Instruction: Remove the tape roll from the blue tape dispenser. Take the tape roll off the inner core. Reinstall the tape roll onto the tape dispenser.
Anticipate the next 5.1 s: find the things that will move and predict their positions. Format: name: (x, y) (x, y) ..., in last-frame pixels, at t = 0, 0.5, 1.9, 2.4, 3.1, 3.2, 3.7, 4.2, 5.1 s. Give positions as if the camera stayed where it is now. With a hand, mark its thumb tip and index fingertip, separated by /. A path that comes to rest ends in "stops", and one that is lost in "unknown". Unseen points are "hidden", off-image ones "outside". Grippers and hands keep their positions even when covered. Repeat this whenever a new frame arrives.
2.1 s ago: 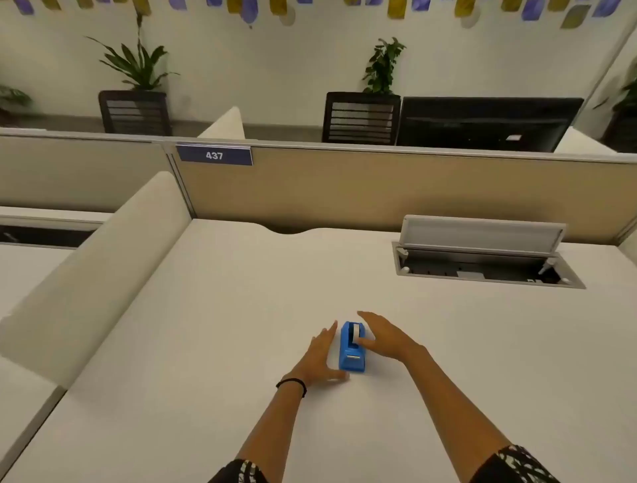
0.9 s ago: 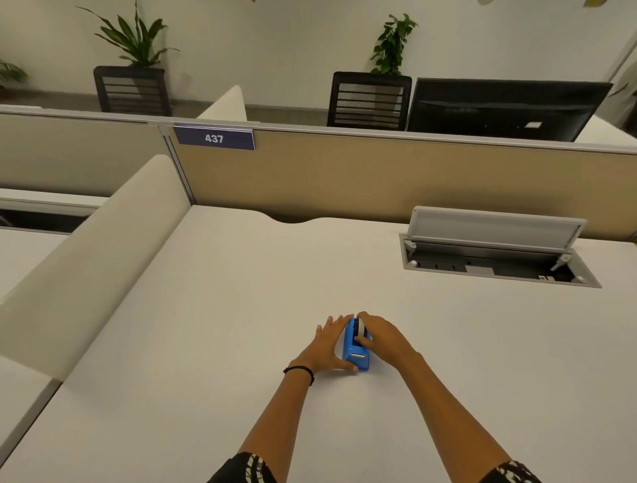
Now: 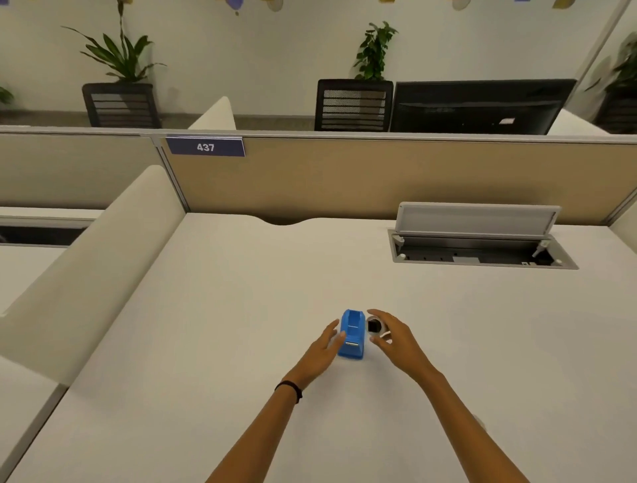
small white tape roll: (376, 326) (377, 362) (371, 382) (371, 381) (370, 385) (370, 386) (410, 360) (430, 316) (437, 323)
black plastic inner core: (374, 326) (376, 362) (369, 377) (370, 379) (369, 382) (369, 382) (361, 376) (356, 373) (370, 390)
left hand: (347, 332)/(340, 320) (369, 352)/(371, 342) (364, 371)/(365, 365) (365, 372)/(363, 366) (358, 369)/(368, 368) (361, 373)/(368, 369) (354, 374)/(356, 370) (346, 371)/(354, 369) (365, 390)/(370, 381)
right hand: (370, 336)/(367, 313) (369, 370)/(368, 349) (364, 375)/(373, 370) (367, 374)/(374, 372) (368, 377)/(373, 372) (369, 378)/(373, 372) (412, 357)/(413, 359) (439, 328)/(438, 329) (453, 436)/(460, 409)

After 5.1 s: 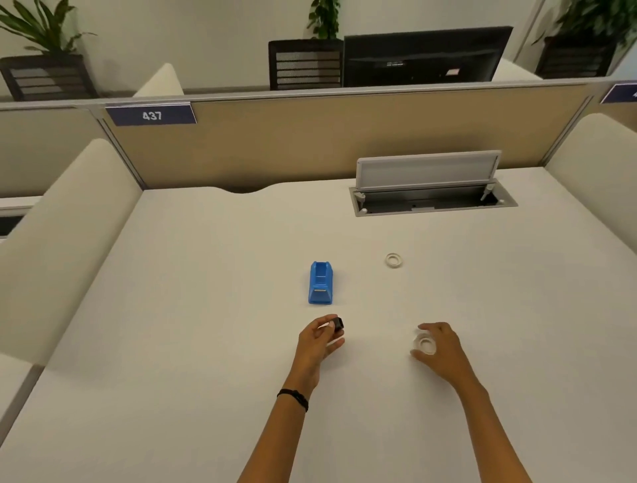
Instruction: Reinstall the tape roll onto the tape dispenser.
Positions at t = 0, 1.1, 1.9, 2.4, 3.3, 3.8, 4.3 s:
black plastic inner core: (337, 324) (350, 329) (357, 316) (353, 312) hidden hidden (334, 266)
larger clear tape roll: (425, 344) (359, 328) (357, 318) (350, 313) (347, 315) (339, 314) (337, 266)
left hand: (333, 324)/(337, 317) (345, 324)/(349, 322) (350, 312)/(355, 310) (347, 308)/(348, 305) (344, 308)/(341, 300) (337, 308)/(338, 300) (320, 286)/(309, 266)
right hand: (413, 353)/(418, 331) (351, 335)/(358, 308) (346, 324)/(348, 299) (342, 321)/(346, 297) (341, 308)/(343, 301) (339, 301)/(335, 314) (333, 270)/(336, 263)

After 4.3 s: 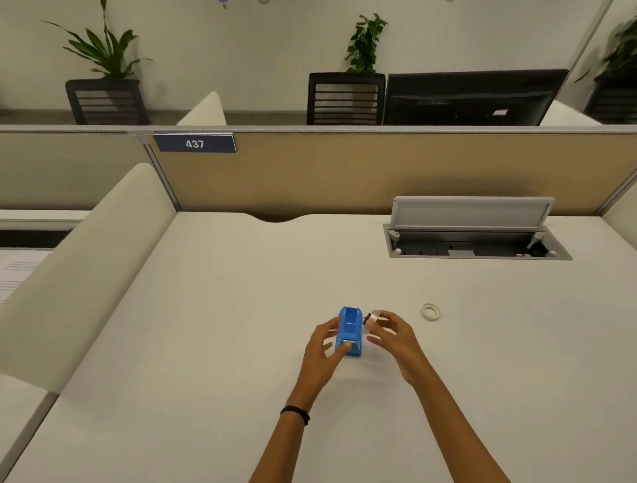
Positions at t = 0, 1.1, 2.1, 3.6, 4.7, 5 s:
black plastic inner core: (367, 319) hidden hidden (347, 319) hidden hidden
larger clear tape roll: (372, 320) (352, 315) stops
left hand: (351, 340)/(341, 316) (355, 349)/(348, 306) (356, 348)/(348, 306) (357, 349)/(347, 306) (351, 314)/(350, 303) (351, 315)/(350, 303)
right hand: (367, 323)/(370, 314) (347, 318)/(350, 310) (347, 323)/(349, 307) (353, 319)/(353, 318) (355, 315)/(353, 315) (351, 307)/(355, 308)

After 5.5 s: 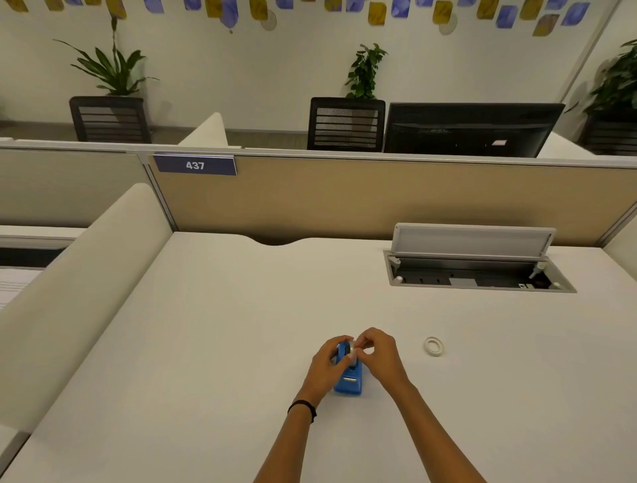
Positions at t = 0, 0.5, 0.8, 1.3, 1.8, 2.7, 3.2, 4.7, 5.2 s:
right hand: (355, 347)/(358, 345) (355, 356)/(354, 349) (354, 349)/(357, 341) (352, 351)/(356, 348) (358, 353)/(356, 352) (354, 354)/(356, 357) (355, 349)/(356, 345) (349, 354)/(354, 339) (349, 360)/(356, 338)

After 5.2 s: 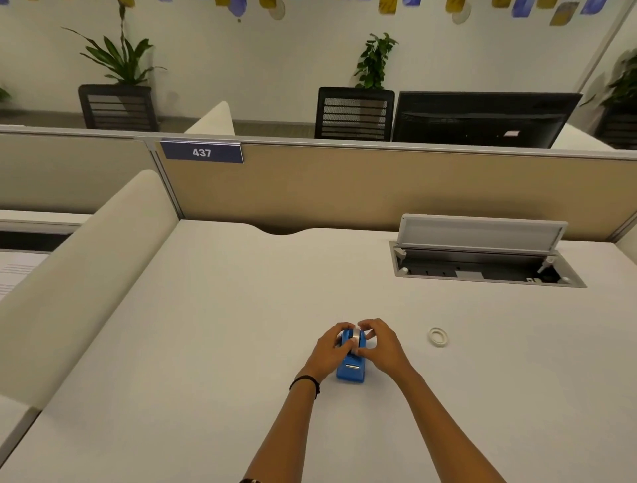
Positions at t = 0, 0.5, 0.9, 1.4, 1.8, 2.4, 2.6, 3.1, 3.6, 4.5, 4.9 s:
right hand: (352, 347)/(360, 326) (353, 341)/(359, 330) (357, 328)/(358, 330) (360, 320)/(359, 326) (355, 325)/(355, 329) (361, 320)/(359, 326) (361, 319)/(359, 326) (363, 323)/(360, 330) (364, 322)/(363, 326) (358, 325)/(357, 330) (357, 331)/(357, 336)

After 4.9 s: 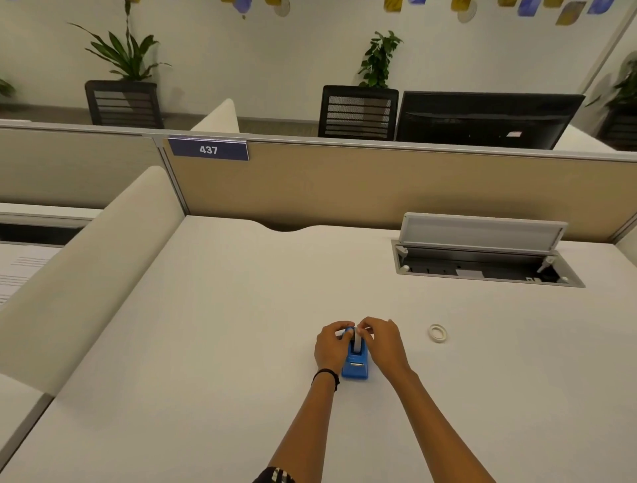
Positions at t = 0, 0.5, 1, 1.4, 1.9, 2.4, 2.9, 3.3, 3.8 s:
left hand: (350, 327)/(351, 323) (349, 328)/(352, 325) (349, 329)/(351, 325) (349, 329)/(352, 325) (349, 328)/(351, 325) (349, 328)/(350, 325) (349, 329)/(351, 325) (348, 330)/(352, 325) (343, 348)/(343, 328)
right hand: (359, 326)/(359, 331) (361, 339)/(359, 341) (355, 360)/(353, 365) (368, 378)/(360, 376) (354, 371)/(352, 358) (358, 360)/(356, 371) (352, 370)/(356, 372) (358, 364)/(360, 371) (372, 359)/(367, 357)

